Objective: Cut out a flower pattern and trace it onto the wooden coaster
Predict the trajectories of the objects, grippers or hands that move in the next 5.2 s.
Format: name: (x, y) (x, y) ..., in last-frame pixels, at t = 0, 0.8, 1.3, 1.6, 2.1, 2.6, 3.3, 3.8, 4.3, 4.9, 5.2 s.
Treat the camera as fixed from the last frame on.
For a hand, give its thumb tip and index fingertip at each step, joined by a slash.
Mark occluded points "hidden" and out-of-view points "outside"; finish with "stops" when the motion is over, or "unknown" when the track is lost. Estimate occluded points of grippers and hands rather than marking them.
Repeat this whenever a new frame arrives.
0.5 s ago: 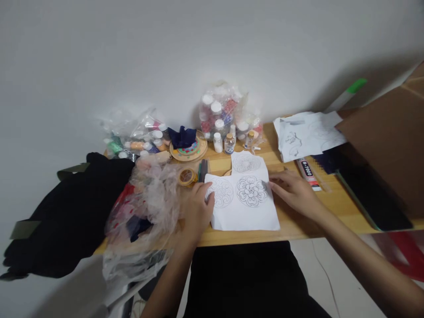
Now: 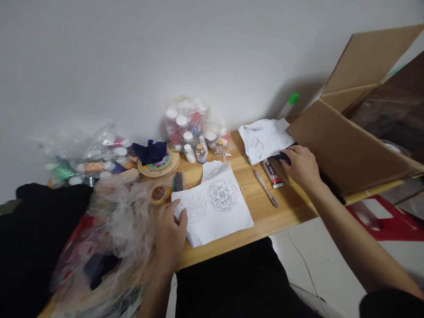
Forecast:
loose dark blue carbon paper: (150, 151) (148, 151) (156, 163) (216, 193) (228, 200) (221, 191) (188, 187) (157, 149) (152, 150) stops
stack of paper pattern sheets: (265, 139) (265, 139) (265, 139) (265, 139) (265, 139) (265, 139) (265, 139) (265, 139) (267, 138) (264, 128) (265, 133)
left hand: (182, 209)/(181, 200) (143, 165)/(146, 159) (145, 170)/(139, 169) (199, 197)/(197, 189) (204, 194)/(200, 187) (195, 168)/(204, 183) (175, 183)/(173, 177) (155, 148)/(156, 145) (251, 159)/(254, 154) (251, 136)/(250, 126) (250, 145)/(249, 137)
right hand: (281, 158)/(281, 152) (256, 167)/(253, 166) (243, 177)/(237, 169) (224, 182)/(219, 184) (235, 195)/(237, 196) (236, 190)/(232, 188) (242, 196)/(234, 184) (280, 168)/(279, 163) (281, 162)/(289, 159) (279, 163)/(286, 160) (274, 157)/(282, 158)

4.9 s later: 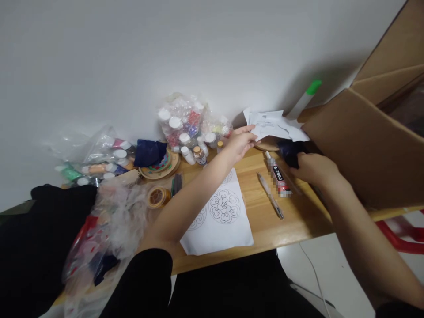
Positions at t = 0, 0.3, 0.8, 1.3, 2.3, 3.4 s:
clear packet of blue carbon paper: (291, 153) (290, 156) (291, 154) (310, 171) (132, 178) (137, 177)
stack of paper pattern sheets: (273, 126) (274, 132) (272, 135) (268, 139) (271, 135) (194, 217)
left hand: (257, 137)/(256, 124) (255, 147)/(255, 137) (249, 155)/(253, 146) (249, 161)/(256, 150) (124, 181)/(112, 165) (184, 218)/(182, 200)
right hand: (290, 167)/(298, 163) (284, 160)/(295, 161) (296, 160)/(296, 159) (328, 179)/(324, 174) (292, 148)/(281, 141) (240, 232)/(227, 230)

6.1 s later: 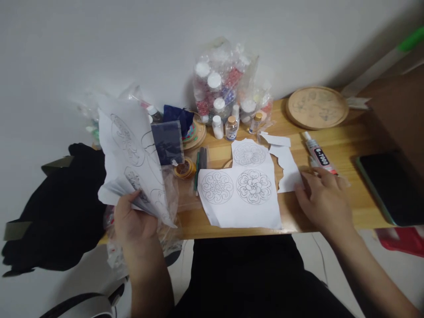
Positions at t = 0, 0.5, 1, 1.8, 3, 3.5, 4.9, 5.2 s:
paper sheet with three flower patterns: (242, 189) (242, 188) (246, 191) (257, 208) (278, 205) (282, 203) (289, 205) (286, 205)
stack of paper pattern sheets: (132, 159) (152, 159) stops
left hand: (141, 190)/(133, 169) (147, 175)/(131, 166) (170, 181)/(136, 165) (231, 173)/(224, 175) (269, 174)/(269, 186) (279, 166)/(277, 181) (286, 181)/(280, 189) (280, 190)/(262, 185)
right hand: (297, 183)/(300, 173) (267, 163)/(270, 170) (270, 173)/(267, 156) (284, 218)/(275, 195) (278, 182)/(286, 185) (288, 176)/(290, 180) (292, 187)/(294, 185) (283, 191)/(287, 190)

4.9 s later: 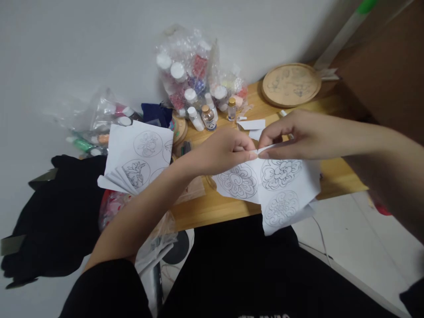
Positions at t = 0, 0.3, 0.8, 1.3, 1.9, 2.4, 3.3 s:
paper sheet with three flower patterns: (267, 182) (267, 183) (266, 186) (261, 188) (264, 185) (264, 178) (265, 179)
left hand: (256, 158)/(249, 165) (254, 168)/(236, 165) (251, 166)/(243, 168) (248, 180)/(237, 176) (262, 173)/(251, 167) (276, 156)/(251, 161) (262, 158)/(243, 161)
right hand: (259, 161)/(265, 160) (254, 168)/(262, 167) (252, 166)/(252, 165) (256, 164)/(258, 165) (268, 165)/(260, 166) (264, 154)/(270, 157) (263, 156)/(267, 157)

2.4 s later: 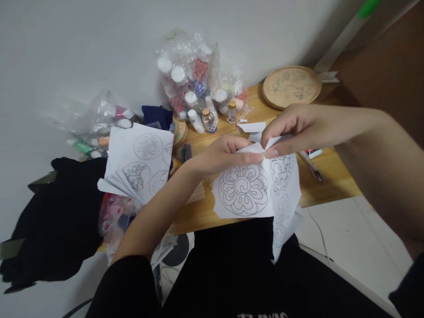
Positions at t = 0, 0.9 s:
left hand: (277, 163)/(252, 167) (263, 163)/(244, 167)

